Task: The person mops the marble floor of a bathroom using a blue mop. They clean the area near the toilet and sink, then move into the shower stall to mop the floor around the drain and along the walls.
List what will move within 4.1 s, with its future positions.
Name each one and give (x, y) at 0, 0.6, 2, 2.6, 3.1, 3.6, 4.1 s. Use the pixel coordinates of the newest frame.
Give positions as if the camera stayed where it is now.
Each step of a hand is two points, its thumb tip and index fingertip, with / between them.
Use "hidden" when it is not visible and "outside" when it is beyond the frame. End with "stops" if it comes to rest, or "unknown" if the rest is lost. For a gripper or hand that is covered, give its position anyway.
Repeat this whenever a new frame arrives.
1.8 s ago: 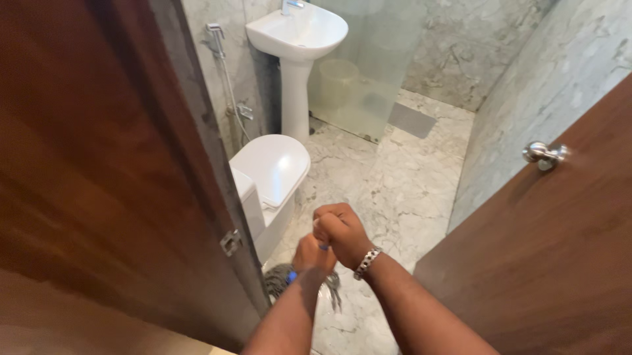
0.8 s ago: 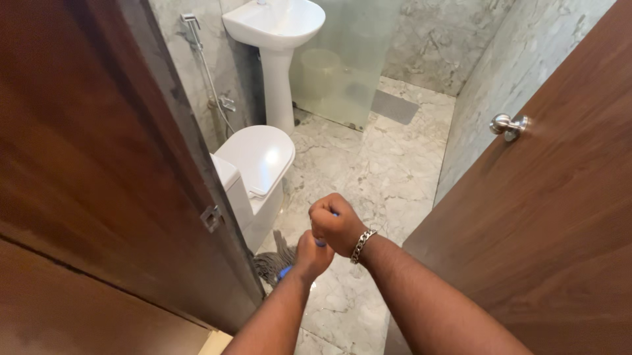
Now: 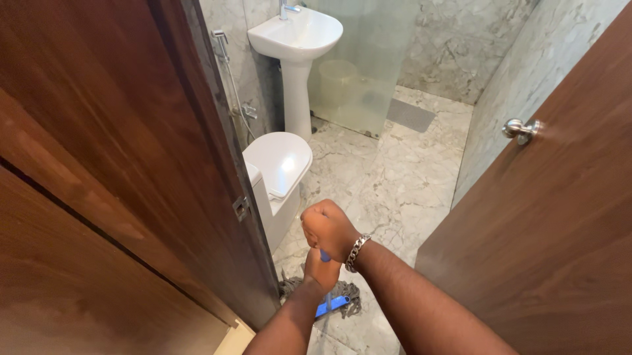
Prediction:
blue mop with grey strings: (330, 306) (316, 217) (335, 293) (338, 249) (298, 239) (305, 227) (301, 275)
left hand: (342, 251)/(341, 254) (339, 233)/(335, 215) (362, 245)/(355, 253) (346, 246)/(343, 252) (340, 233)/(332, 236) (344, 237)/(341, 238) (367, 241)/(355, 249)
right hand: (305, 220)/(322, 233) (306, 207)/(317, 217) (351, 200)/(365, 208) (341, 221)/(353, 233) (339, 218)/(342, 230) (338, 226)/(350, 234) (358, 207)/(370, 219)

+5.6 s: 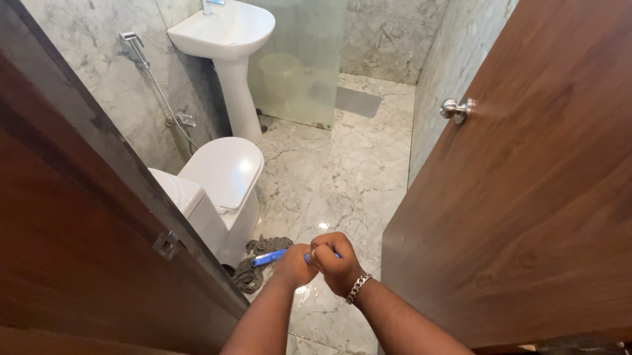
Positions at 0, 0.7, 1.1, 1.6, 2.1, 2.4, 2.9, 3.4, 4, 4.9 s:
blue mop with grey strings: (270, 257) (301, 312) (301, 327) (298, 317) (268, 244) (261, 242) (273, 251) (261, 283) (272, 298) (265, 248)
left hand: (321, 260)/(316, 262) (332, 261)/(322, 274) (323, 272)/(318, 282) (318, 273)/(314, 275) (304, 263)/(306, 255) (309, 246)/(309, 237) (324, 241)/(323, 236) (327, 256)/(333, 244) (304, 254)/(320, 245) (316, 246)/(309, 236)
right hand: (316, 254)/(330, 266) (306, 228)/(326, 239) (293, 243)/(313, 257) (300, 251)/(310, 268) (280, 257)/(285, 266) (268, 223)/(279, 247) (288, 239)/(302, 243) (285, 248)/(305, 247) (304, 290)/(311, 287) (294, 249)/(295, 244)

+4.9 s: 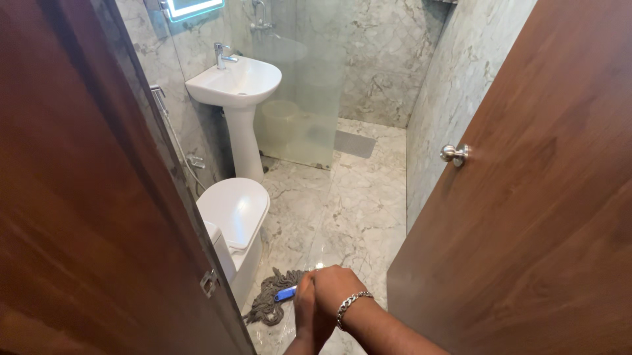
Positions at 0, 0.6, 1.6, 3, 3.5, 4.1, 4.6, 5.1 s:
blue mop with grey strings: (286, 293) (293, 284) (302, 351) (294, 293) (290, 276) (297, 321) outside outside
left hand: (334, 290)/(326, 280) (342, 278)/(339, 275) (366, 326)/(360, 333) (329, 340)/(324, 348) (319, 298)/(323, 304) (336, 347)/(341, 353) outside (348, 329)/(352, 317)
right hand: (317, 293)/(318, 288) (326, 276)/(331, 274) (355, 341)/(361, 332) outside (313, 316)/(317, 308) outside outside (303, 339)/(315, 346)

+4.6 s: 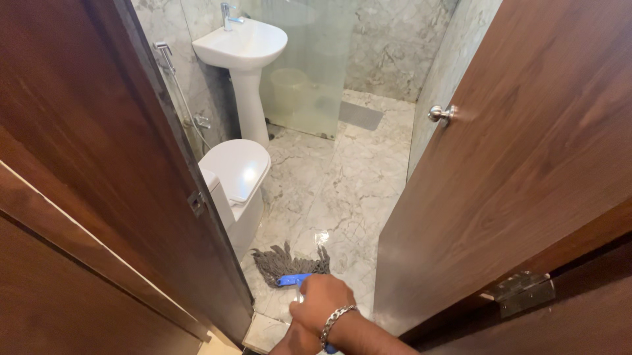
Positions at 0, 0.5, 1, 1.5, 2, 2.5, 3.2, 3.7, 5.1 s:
blue mop with grey strings: (295, 280) (278, 267) (299, 251) (297, 246) (314, 243) (346, 259) (359, 288) (330, 276) (301, 273)
left hand: (326, 307)/(336, 295) (329, 256)/(334, 248) (326, 212)/(328, 215) (330, 206)/(327, 215) (331, 216)/(327, 228) (371, 222)/(366, 238) (378, 261)/(370, 271) (344, 255)/(341, 254) (319, 253)/(314, 260)
right hand: (296, 305)/(304, 296) (281, 239)/(292, 248) (287, 177)/(295, 189) (298, 159)/(304, 168) (293, 160)/(316, 173) (348, 158)/(363, 175) (351, 178)/(370, 197) (305, 183)/(329, 200) (286, 190)/(300, 206)

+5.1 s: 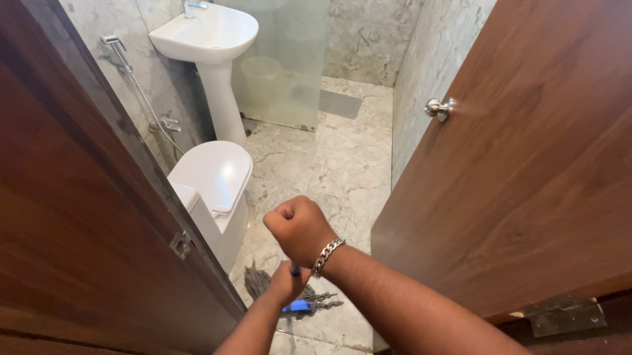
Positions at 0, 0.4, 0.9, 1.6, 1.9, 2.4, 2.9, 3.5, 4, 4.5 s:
blue mop with grey strings: (296, 306) (333, 325) (322, 317) (237, 255) (254, 261) (322, 319) (327, 305) (299, 237) (304, 238) (316, 292)
left hand: (312, 270)/(307, 278) (356, 272)/(342, 289) (333, 273)/(322, 282) (281, 264)/(281, 254) (298, 257)/(295, 258) (346, 260)/(339, 269) (351, 242)/(346, 252) (347, 242)/(347, 231) (350, 232)/(345, 226) (351, 233)/(344, 243)
right hand: (274, 220)/(293, 239) (323, 205)/(342, 225) (283, 226)/(306, 234) (261, 254)/(279, 265) (288, 242)/(297, 255) (316, 208)/(335, 220) (320, 200)/(336, 215) (321, 219)/(339, 228) (328, 206)/(336, 220) (334, 185)/(343, 204)

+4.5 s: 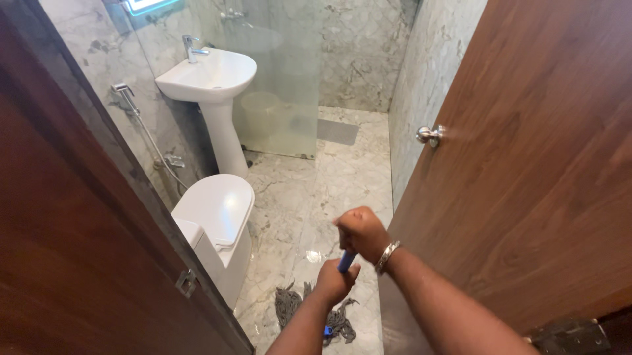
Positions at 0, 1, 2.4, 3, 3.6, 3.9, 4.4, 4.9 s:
blue mop with grey strings: (327, 330) (326, 279) (319, 244) (304, 258) (282, 295) (286, 294) (282, 266) (298, 234)
left hand: (358, 266)/(352, 277) (335, 264)/(330, 248) (345, 265)/(348, 262) (346, 253)/(341, 242) (343, 261)/(336, 255) (337, 273)/(331, 261) (333, 257)/(331, 251) (333, 257)/(334, 256)
right hand: (337, 221)/(347, 239) (287, 237)/(308, 255) (318, 244)/(317, 250) (319, 236)/(325, 243) (312, 241)/(325, 241) (323, 286)/(323, 277) (325, 252)/(323, 247) (311, 253)/(310, 250)

